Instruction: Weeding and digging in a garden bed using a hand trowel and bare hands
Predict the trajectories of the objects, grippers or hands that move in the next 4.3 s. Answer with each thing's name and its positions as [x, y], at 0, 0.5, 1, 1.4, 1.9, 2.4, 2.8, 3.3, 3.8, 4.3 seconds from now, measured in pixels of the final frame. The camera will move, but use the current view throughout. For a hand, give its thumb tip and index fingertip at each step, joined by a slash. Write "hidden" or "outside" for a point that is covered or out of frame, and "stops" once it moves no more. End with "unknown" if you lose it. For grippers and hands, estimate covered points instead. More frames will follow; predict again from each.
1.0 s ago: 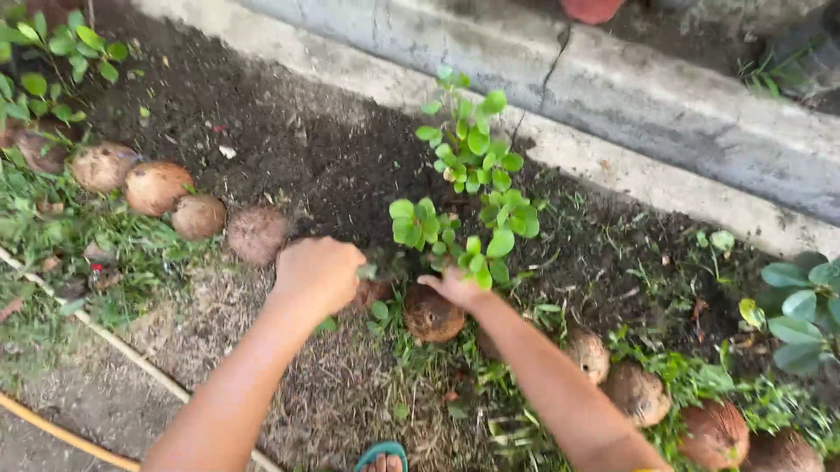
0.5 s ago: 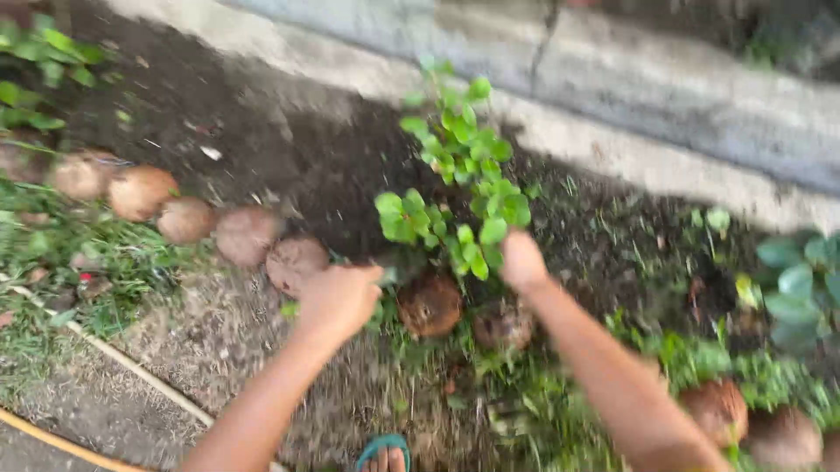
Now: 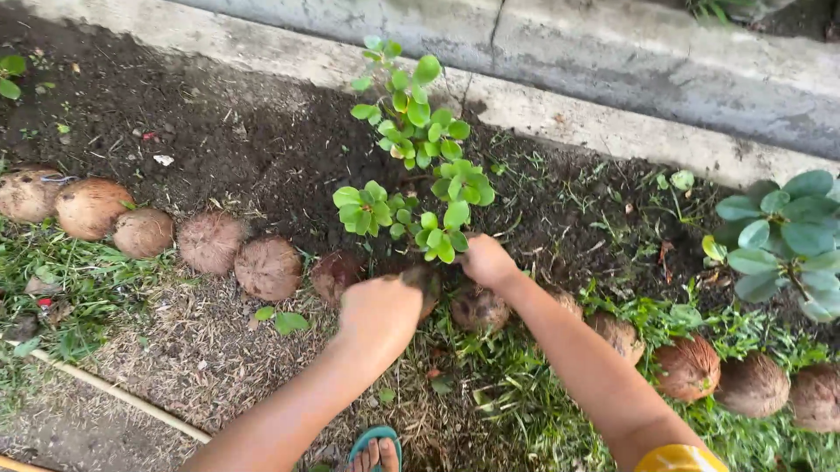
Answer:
small metal hand trowel: [417, 279] [435, 296] [434, 291] [433, 286] [451, 291] [478, 280] [499, 305] [496, 305] [486, 302] [477, 306]
left hand: [404, 305]/[402, 303] [422, 309]/[425, 304] [447, 304]/[439, 302] [419, 315]/[412, 317] [447, 305]/[444, 311] [475, 290]/[468, 297] [468, 324]/[464, 340] [484, 321]/[473, 317] [475, 330]/[465, 312] [465, 331]/[457, 314]
right hand: [461, 265]/[463, 265] [513, 244]/[517, 242] [489, 264]/[476, 253] [477, 250]/[474, 248] [510, 224]/[505, 224] [509, 271]/[496, 257] [535, 264]/[526, 261] [514, 240]/[477, 223] [555, 171]/[527, 157] [538, 175]/[518, 158]

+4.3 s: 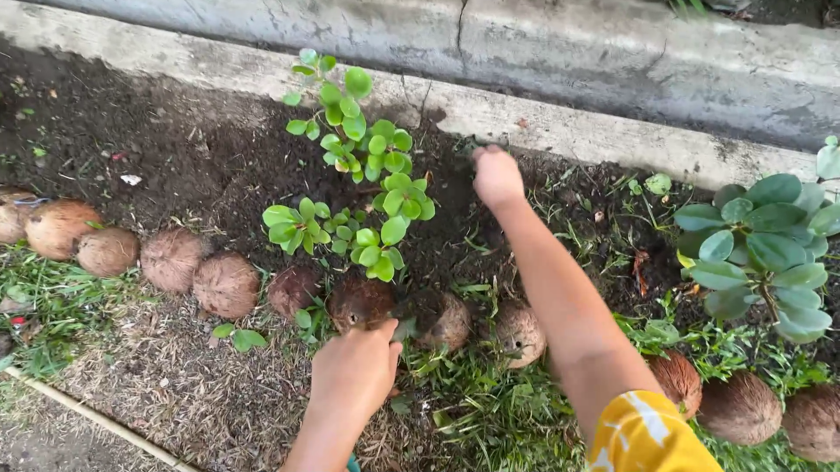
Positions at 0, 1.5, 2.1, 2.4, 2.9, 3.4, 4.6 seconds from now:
small metal hand trowel: [412, 320] [389, 309] [423, 308] [433, 313] [446, 323] [431, 293] hidden
left hand: [397, 348]/[393, 329] [357, 354]/[370, 321] [406, 342]/[407, 315] [418, 344]/[418, 322] [430, 346]/[426, 358] [410, 323]/[407, 316] [420, 305]/[417, 317]
right hand: [495, 179]/[475, 163] [452, 166]/[450, 162] [480, 259]/[463, 243] [494, 282]/[485, 276] [485, 281]/[482, 278] [499, 280]/[495, 273] [460, 280]/[456, 275]

